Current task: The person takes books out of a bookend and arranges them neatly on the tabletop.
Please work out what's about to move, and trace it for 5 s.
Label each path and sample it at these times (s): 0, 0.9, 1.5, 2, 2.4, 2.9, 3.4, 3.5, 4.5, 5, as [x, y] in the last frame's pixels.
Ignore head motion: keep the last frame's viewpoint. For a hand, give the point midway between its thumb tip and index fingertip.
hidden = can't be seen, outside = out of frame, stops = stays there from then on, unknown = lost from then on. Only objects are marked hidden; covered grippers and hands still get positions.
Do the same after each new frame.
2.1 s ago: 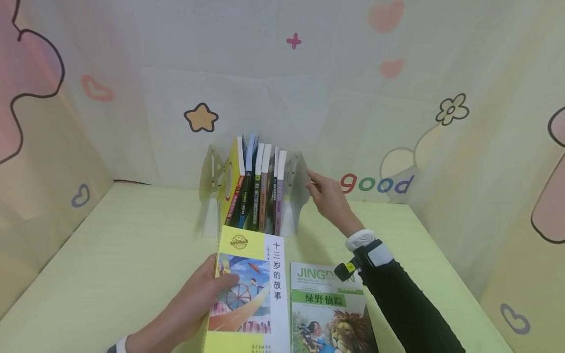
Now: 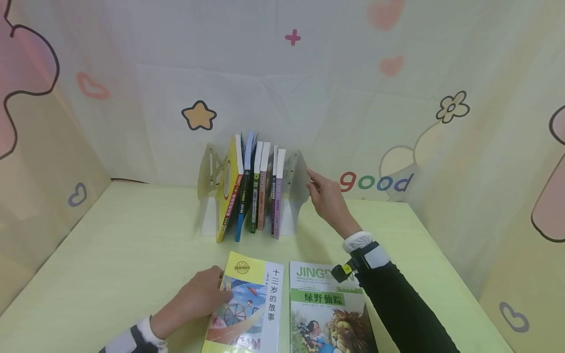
left hand: [235, 279] [234, 285] [231, 267] [231, 200] [245, 176] [247, 171] [247, 170] [246, 169] [229, 160] [226, 160]

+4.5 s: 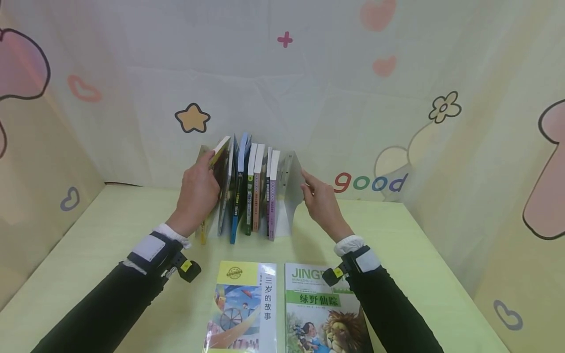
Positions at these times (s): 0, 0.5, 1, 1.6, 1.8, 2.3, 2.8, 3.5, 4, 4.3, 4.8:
yellow and magenta English workbook: [215, 184] [213, 189] [205, 194] [192, 200] [185, 206] [174, 237] [180, 262] [203, 276] [221, 276] [232, 273] [248, 278]
left hand: [223, 162] [220, 162] [209, 164] [189, 170] [180, 177] [160, 198] [163, 214] [181, 220] [199, 219] [209, 216] [227, 219]

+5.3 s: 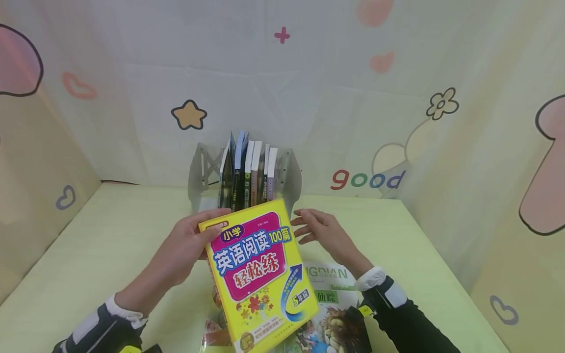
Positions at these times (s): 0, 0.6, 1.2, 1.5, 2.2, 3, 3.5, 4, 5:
yellow and magenta English workbook: [259, 276] [272, 277] [278, 280] [283, 282] [302, 281] [325, 277] [341, 275] [360, 272] [350, 296]
left hand: [236, 215] [248, 215] [254, 216] [256, 219] [237, 214] [196, 183] [194, 170] [201, 166] [201, 169]
right hand: [299, 211] [291, 239] [291, 250] [297, 250] [316, 250] [341, 245] [357, 245] [376, 245] [363, 269]

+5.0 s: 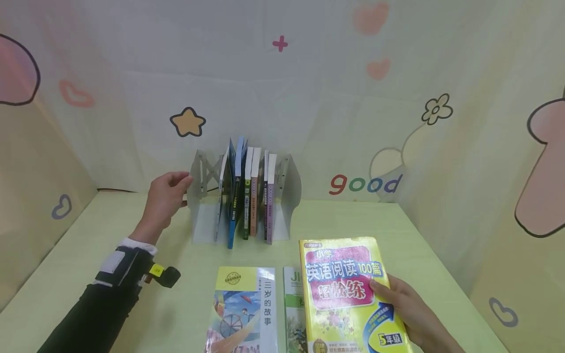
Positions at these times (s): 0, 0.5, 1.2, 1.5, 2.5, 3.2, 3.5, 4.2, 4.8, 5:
yellow and magenta English workbook: [351, 301] [340, 310] [333, 315] [331, 316] stops
right hand: [364, 273] [353, 282] [348, 287] [346, 290] [349, 304] [353, 296] [354, 283] [351, 219] [295, 179] [280, 175]

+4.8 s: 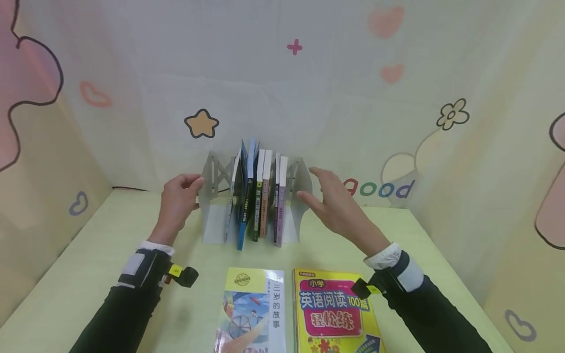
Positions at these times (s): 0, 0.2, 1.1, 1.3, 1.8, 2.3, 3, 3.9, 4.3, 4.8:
purple storybook: [282, 201] [282, 201] [282, 201] [283, 201] [286, 202] [289, 202] [291, 207] [305, 221] [314, 224] [323, 228]
right hand: [307, 182] [291, 178] [280, 175] [281, 174] [288, 177] [293, 185] [299, 206] [325, 220] [337, 222] [349, 225]

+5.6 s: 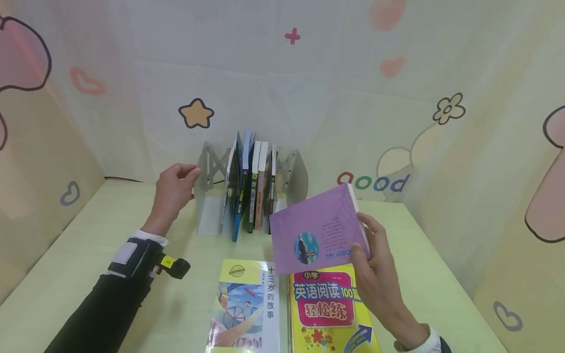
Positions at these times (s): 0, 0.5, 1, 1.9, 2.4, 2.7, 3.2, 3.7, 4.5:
purple storybook: [319, 231] [306, 241] [293, 248] [280, 249] [274, 248] [271, 250] [266, 256] [265, 253] [249, 261]
left hand: [208, 169] [200, 172] [224, 197] [278, 265] [286, 276] [284, 272] [277, 264] [266, 257] [243, 236]
right hand: [351, 224] [342, 230] [329, 234] [318, 234] [313, 234] [310, 234] [300, 237] [292, 233] [305, 218]

